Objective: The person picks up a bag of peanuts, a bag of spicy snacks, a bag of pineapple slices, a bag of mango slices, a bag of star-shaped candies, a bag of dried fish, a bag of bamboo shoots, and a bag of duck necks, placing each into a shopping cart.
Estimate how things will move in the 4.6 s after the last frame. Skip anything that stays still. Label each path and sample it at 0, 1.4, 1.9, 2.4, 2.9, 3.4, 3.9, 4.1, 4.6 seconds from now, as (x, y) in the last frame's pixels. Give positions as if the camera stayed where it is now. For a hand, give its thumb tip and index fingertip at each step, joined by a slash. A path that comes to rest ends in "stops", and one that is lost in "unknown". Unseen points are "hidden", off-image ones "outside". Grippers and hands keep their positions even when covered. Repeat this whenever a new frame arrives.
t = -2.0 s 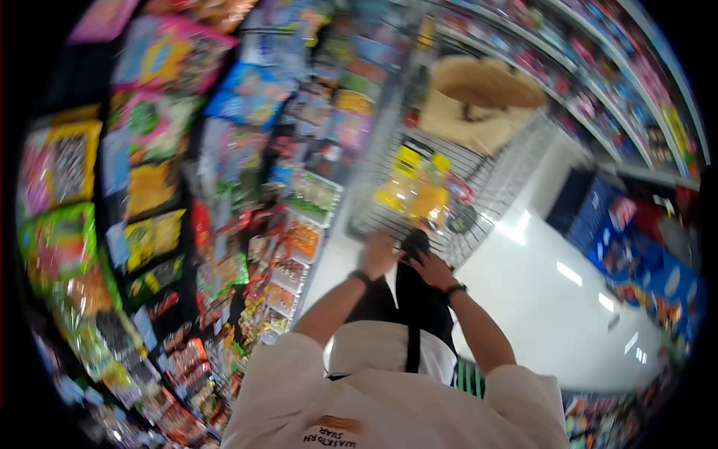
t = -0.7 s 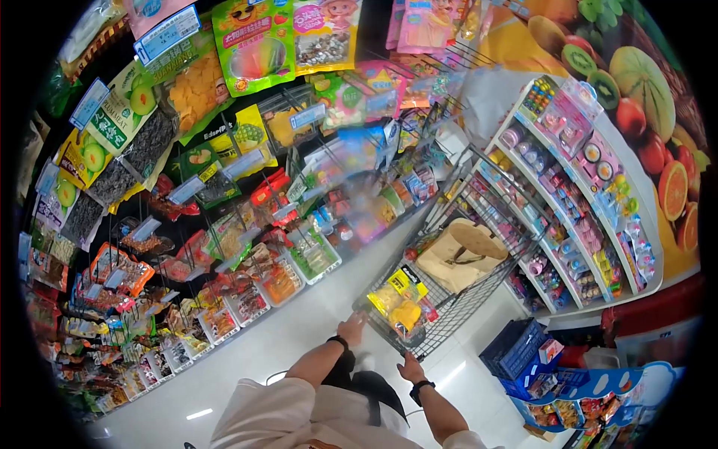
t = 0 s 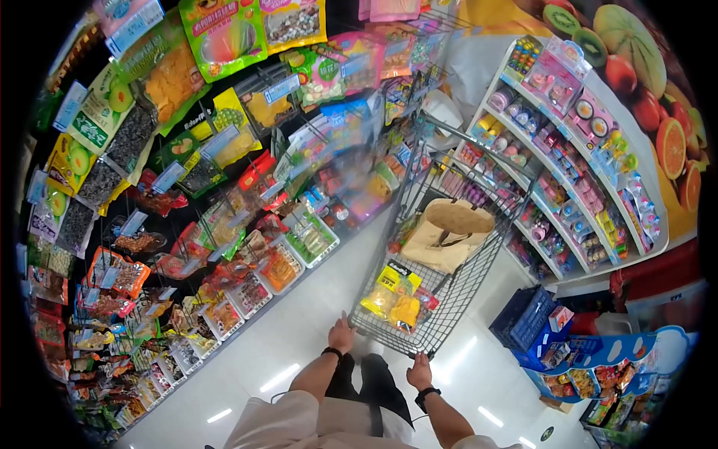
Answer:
wire shopping cart: (435, 253) (477, 251) (483, 242) (476, 229) stops
pink bag of star candies: (353, 62) (353, 62) (353, 62) (353, 62) (354, 62) (369, 62) (405, 98) (420, 136) (485, 201)
left hand: (356, 330)/(342, 312) (372, 293)/(369, 292) (382, 274)/(375, 271) (366, 224)/(368, 224) (343, 208)/(345, 208) (350, 209)/(353, 212) (370, 172)/(375, 175) (391, 154)/(398, 158) (461, 214)/(463, 203)
right hand: (408, 368)/(417, 353) (405, 337)/(407, 332) (416, 196)/(415, 189) (380, 81)/(386, 75) (371, 67)/(378, 65) (394, 64)/(399, 64) (437, 100)/(441, 100) (449, 141)/(453, 143) (486, 234)/(483, 231)

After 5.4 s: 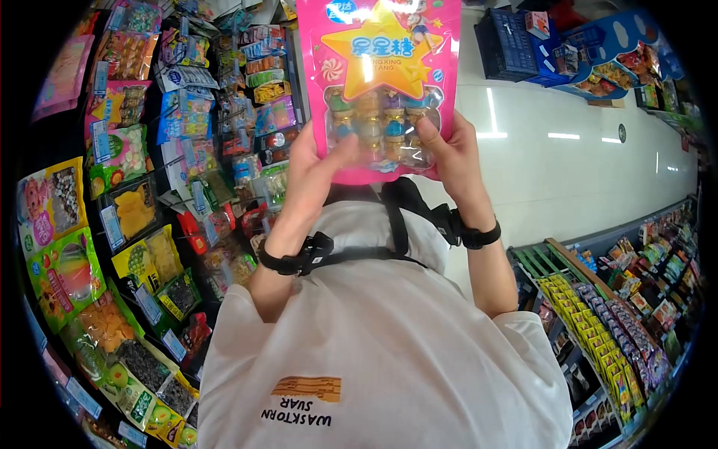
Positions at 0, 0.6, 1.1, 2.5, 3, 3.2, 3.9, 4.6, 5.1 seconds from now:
wire shopping cart: (361, 35) (361, 35) (361, 35) (361, 35) (385, 58) (366, 66) (352, 93) (389, 192) (383, 246)
pink bag of star candies: (379, 81) (380, 82) (390, 98) (391, 135) (408, 125) stops
left hand: (353, 135)/(349, 115) (275, 115)/(279, 100) (305, 112)/(311, 104) (390, 147)/(391, 140) (366, 167)/(362, 159) (339, 176)/(338, 161) (348, 199)/(339, 183) (381, 286)/(373, 269) (396, 318)/(385, 305)
right hand: (419, 120)/(414, 108) (352, 96)/(346, 91) (365, 107)/(358, 114) (392, 154)/(391, 146) (388, 164)/(394, 166) (396, 179)/(396, 162) (405, 211)/(399, 177) (441, 269)/(435, 249) (453, 295)/(447, 279)

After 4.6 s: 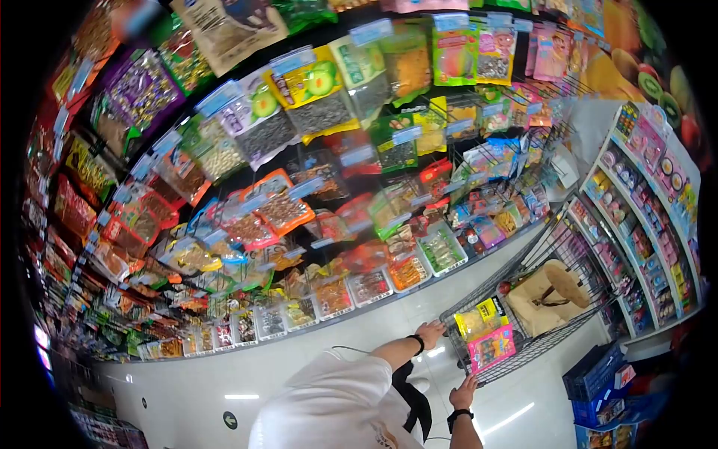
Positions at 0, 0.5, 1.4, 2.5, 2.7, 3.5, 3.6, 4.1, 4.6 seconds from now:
wire shopping cart: (527, 309) (445, 327) (300, 385) (259, 332) (261, 331) (175, 323) stops
left hand: (433, 341)/(445, 330) (388, 369)/(399, 354) (299, 396)/(309, 377) (266, 368)/(268, 367) (269, 368)/(270, 368) (216, 333)/(223, 332) (183, 321)/(193, 320) (87, 258)/(102, 232) (145, 223)/(141, 215)
right hand: (453, 390)/(472, 376) (419, 416)/(436, 403) (321, 432)/(342, 426) (284, 425)/(305, 428) (284, 423)/(309, 429) (272, 386)/(280, 387) (240, 368)/(245, 368) (111, 269)/(105, 245) (159, 212)/(168, 192)

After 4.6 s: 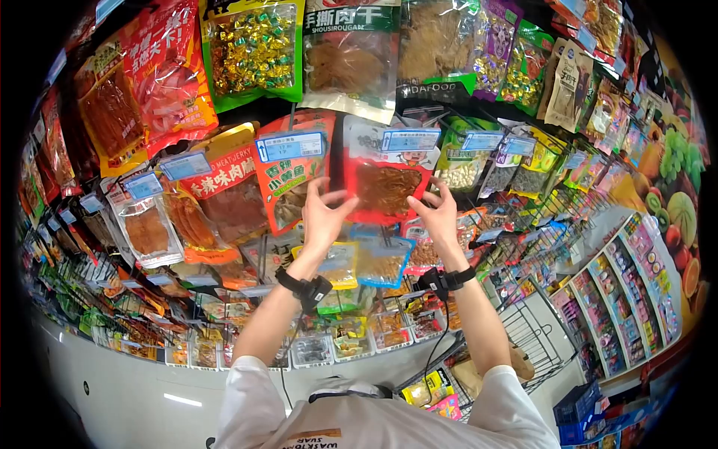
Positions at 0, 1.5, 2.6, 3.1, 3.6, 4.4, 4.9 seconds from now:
wire shopping cart: (494, 357) (494, 357) (494, 357) (494, 357) (494, 357) (494, 357) (518, 380)
red and white spicy snack bag with cartoon monk: (388, 174) (403, 341) (465, 431) outside (422, 423) (426, 417) (426, 418)
left hand: (355, 199)/(327, 180) (405, 360)/(403, 358) (316, 378)/(333, 396) (358, 422)/(370, 425) (431, 423)/(433, 414) (453, 417)/(457, 406) (410, 422)/(413, 417)
right hand: (411, 198)/(430, 178) (439, 359)/(437, 354) (417, 441)/outside outside (447, 437)/(448, 437) (450, 427)/(464, 421) (424, 440)/(423, 443)

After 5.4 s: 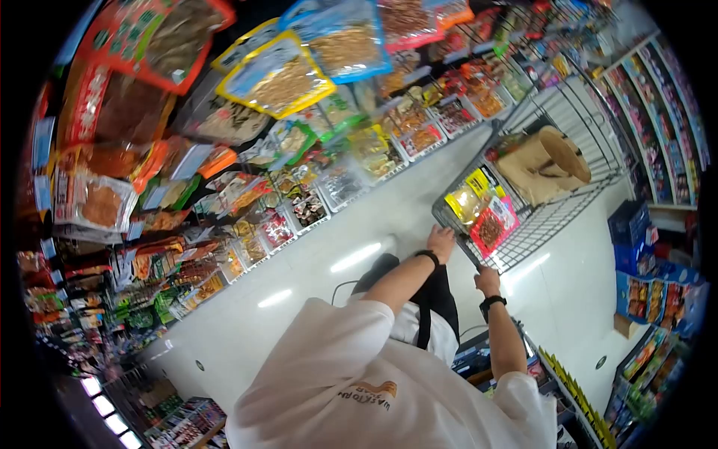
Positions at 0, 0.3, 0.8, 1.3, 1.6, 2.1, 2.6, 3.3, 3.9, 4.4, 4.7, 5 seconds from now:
wire shopping cart: (527, 180) (517, 178) (495, 195) (459, 222) (430, 232) (406, 248) (382, 257) (371, 266) stops
orange and clear snack bag: hidden hidden hidden (157, 216) (157, 216) (157, 216) (157, 216) (157, 216) (157, 216) (160, 217) (156, 245) (162, 258)
left hand: (449, 247)/(452, 240) (432, 253)/(437, 246) (393, 269)/(404, 259) (358, 297)/(366, 286) (333, 306)/(342, 295) (307, 307)/(317, 297) (300, 318)/(308, 305) (173, 277)/(168, 262) (153, 243)/(146, 236) (158, 248)/(149, 239) (152, 268)/(141, 259) (154, 278)/(154, 265)
right hand: (478, 275)/(480, 270) (462, 285)/(472, 269) (431, 297)/(447, 282) (385, 323)/(404, 309) (359, 331)/(381, 318) (340, 335)/(364, 325) (319, 340)/(328, 335) (209, 282)/(213, 272) (170, 222)/(168, 217) (172, 220)/(174, 216) (161, 244)/(163, 244) (162, 259)/(165, 258)

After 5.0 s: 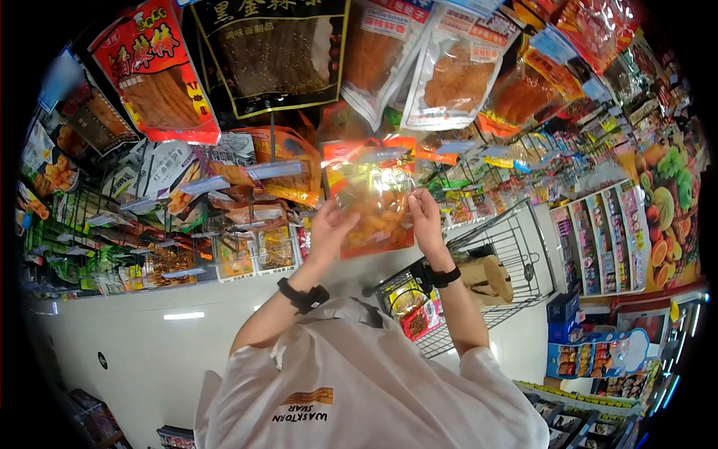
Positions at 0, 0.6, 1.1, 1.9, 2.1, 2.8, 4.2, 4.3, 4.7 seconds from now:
orange and clear snack bag: (371, 196) (383, 280) (442, 321) (455, 305) (454, 299) (454, 300) (477, 316) (480, 316) (483, 320)
left hand: (356, 214)/(348, 197) (384, 297)/(381, 285) (438, 342)/(439, 328) (450, 319)/(451, 311) (443, 308)/(445, 302) (440, 306)/(449, 298) (487, 317)/(486, 314) (486, 316)/(486, 312) (484, 323)/(489, 315)
right hand: (410, 198)/(407, 199) (409, 298)/(402, 278) (450, 341)/(450, 329) (451, 323)/(460, 315) (454, 314)/(460, 306) (445, 316)/(452, 311) (483, 325)/(480, 322) (487, 327)/(488, 323) (487, 333)/(490, 328)

